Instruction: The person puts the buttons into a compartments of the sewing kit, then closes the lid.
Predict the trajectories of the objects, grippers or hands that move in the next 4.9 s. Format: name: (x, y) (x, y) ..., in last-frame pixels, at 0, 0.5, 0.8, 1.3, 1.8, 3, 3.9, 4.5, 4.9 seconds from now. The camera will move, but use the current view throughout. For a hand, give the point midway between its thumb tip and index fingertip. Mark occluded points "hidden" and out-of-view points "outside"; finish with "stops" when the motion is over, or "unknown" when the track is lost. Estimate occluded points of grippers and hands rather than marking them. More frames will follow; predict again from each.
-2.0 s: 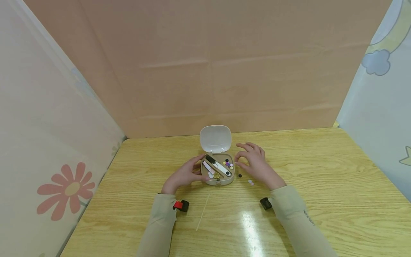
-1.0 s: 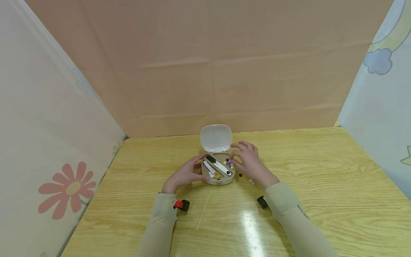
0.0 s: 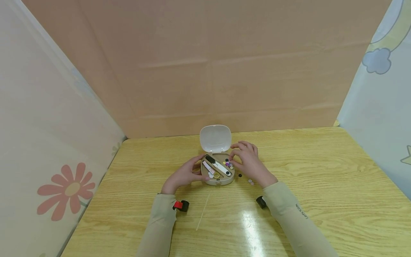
right hand: (233, 163) (234, 163) (236, 163) (241, 162) (244, 164) (243, 170) (243, 175) stops

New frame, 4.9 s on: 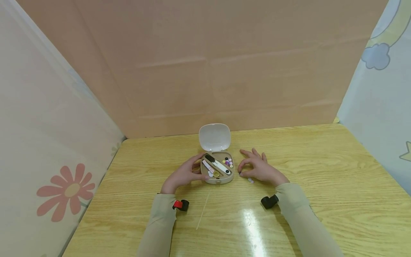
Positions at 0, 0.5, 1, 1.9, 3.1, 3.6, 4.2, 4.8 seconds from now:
small black button: (240, 172) (240, 172) (241, 169) (241, 167) (237, 160) (233, 159) (228, 158) (227, 157)
right hand: (244, 176) (245, 175) (245, 173) (245, 169) (242, 163) (237, 161) (232, 162) (231, 161)

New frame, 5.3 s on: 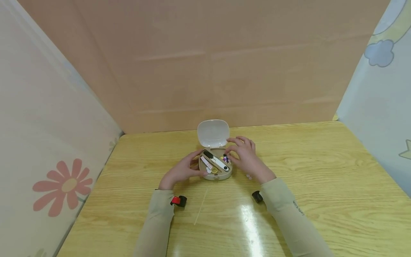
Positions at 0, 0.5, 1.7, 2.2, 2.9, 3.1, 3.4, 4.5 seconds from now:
right hand: (230, 157) (242, 158) (248, 173) (250, 176) (250, 174) stops

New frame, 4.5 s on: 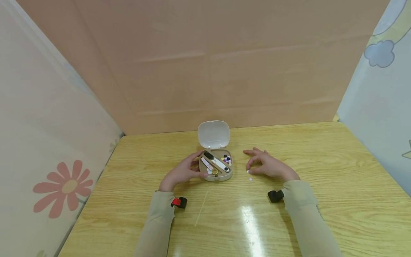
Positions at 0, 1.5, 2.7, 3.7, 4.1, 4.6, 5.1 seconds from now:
small white button: (247, 171) (245, 167) (244, 159) (232, 156) (227, 156) stops
right hand: (253, 174) (250, 169) (249, 161) (236, 159) (231, 159) stops

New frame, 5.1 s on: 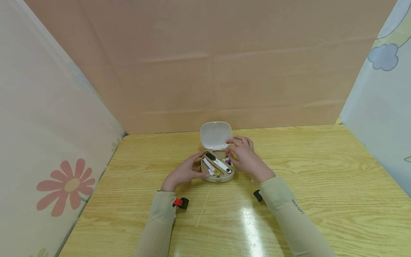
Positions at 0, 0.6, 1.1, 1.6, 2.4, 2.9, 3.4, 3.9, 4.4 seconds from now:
right hand: (231, 158) (232, 158) (240, 159) (249, 166) (253, 181) (255, 184) (256, 184) (256, 183) (256, 180)

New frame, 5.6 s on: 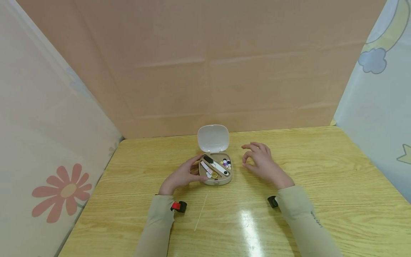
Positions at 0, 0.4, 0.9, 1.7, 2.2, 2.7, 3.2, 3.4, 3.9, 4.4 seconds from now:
small pink button: (243, 163) (241, 162) (233, 161) (226, 161) stops
right hand: (248, 167) (245, 165) (238, 164) (229, 165) (229, 164) (229, 164) (230, 162) (230, 160) (234, 153) (239, 147)

